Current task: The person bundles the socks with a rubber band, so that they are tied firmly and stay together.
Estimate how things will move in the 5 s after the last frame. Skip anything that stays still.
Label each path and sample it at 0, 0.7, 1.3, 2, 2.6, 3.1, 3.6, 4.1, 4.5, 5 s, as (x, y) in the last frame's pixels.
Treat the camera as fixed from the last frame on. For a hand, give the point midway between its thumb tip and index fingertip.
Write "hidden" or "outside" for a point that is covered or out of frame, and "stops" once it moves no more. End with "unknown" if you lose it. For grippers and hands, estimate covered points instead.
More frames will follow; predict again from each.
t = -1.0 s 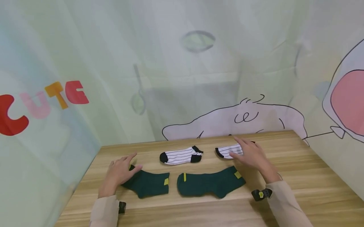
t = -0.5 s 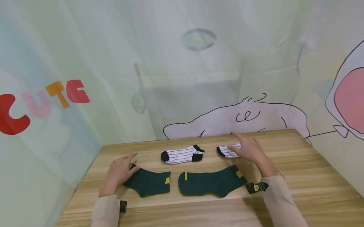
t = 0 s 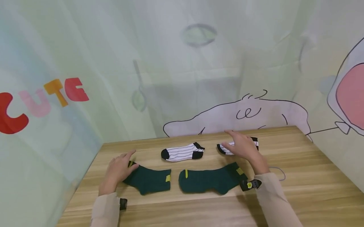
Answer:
left hand: (131, 157) (132, 158) (127, 159) (126, 162) (124, 163) stops
right hand: (216, 136) (204, 141) (193, 147) (183, 157) (179, 160) (174, 162) (169, 166) (165, 171) (165, 174) (166, 176)

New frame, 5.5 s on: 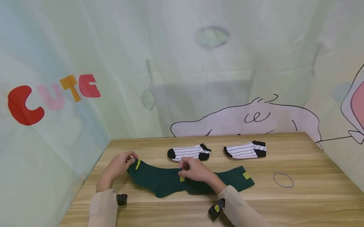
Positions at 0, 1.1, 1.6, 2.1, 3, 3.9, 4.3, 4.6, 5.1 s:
dark green sock with yellow marks: (158, 180) (161, 176) (167, 176) (175, 176) (194, 176) (211, 173) (216, 175) (218, 177) (218, 178)
left hand: (131, 159) (132, 157) (137, 156) (144, 156) (160, 159) (174, 159) (180, 162) (183, 164) (183, 166)
right hand: (173, 170) (177, 166) (183, 164) (192, 163) (210, 159) (226, 158) (232, 158) (233, 160) (233, 163)

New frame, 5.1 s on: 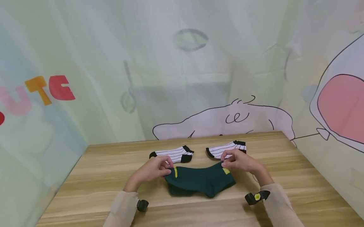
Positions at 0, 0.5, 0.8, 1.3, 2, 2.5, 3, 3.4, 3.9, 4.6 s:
left hand: (165, 169) (166, 170) (167, 171) (168, 172) (167, 170) (161, 167) (156, 162) (153, 161) stops
right hand: (215, 163) (215, 165) (215, 167) (214, 167) (213, 166) (209, 160) (205, 149) (199, 147) (192, 145) (186, 147)

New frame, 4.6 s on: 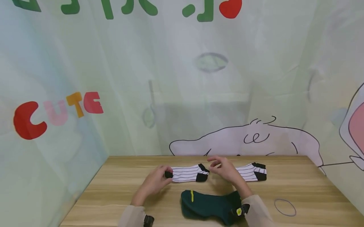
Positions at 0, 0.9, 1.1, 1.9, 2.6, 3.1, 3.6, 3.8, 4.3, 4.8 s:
white striped ankle sock: (187, 174) (187, 173) (186, 173) (187, 175) (188, 177) (189, 177) (191, 178) (192, 179) (195, 178) (200, 181)
right hand: (201, 163) (198, 168) (197, 169) (196, 174) (198, 174) (199, 172) (200, 171) (201, 170) (207, 172) (212, 176)

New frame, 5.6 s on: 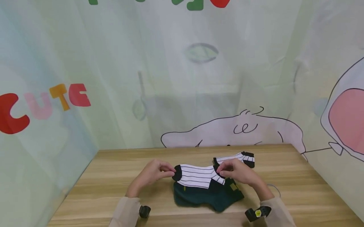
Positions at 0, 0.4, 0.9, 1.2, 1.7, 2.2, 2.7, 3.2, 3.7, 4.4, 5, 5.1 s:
white striped ankle sock: (198, 177) (203, 181) (208, 186) (210, 188) (210, 190) (209, 190) (206, 190) stops
left hand: (169, 172) (172, 175) (177, 179) (178, 181) (179, 182) (178, 182) (176, 183) (179, 178) (186, 173) (194, 167) (204, 166) (206, 166)
right hand: (211, 172) (217, 177) (222, 180) (225, 184) (225, 186) (225, 188) (223, 189) (223, 182) (226, 163) (238, 150) (243, 151) (244, 151)

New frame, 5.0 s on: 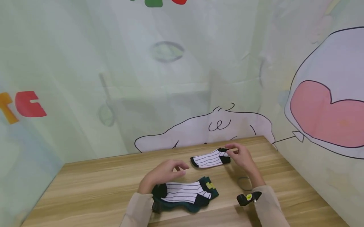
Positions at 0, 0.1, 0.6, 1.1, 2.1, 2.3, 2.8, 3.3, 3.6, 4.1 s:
left hand: (181, 169) (182, 168) (187, 167) (190, 165) (189, 166) (188, 166) (187, 166) (185, 165) (183, 166) (182, 163)
right hand: (219, 148) (220, 148) (221, 148) (220, 151) (218, 156) (217, 156) (217, 158) (216, 160) (213, 159) (212, 158)

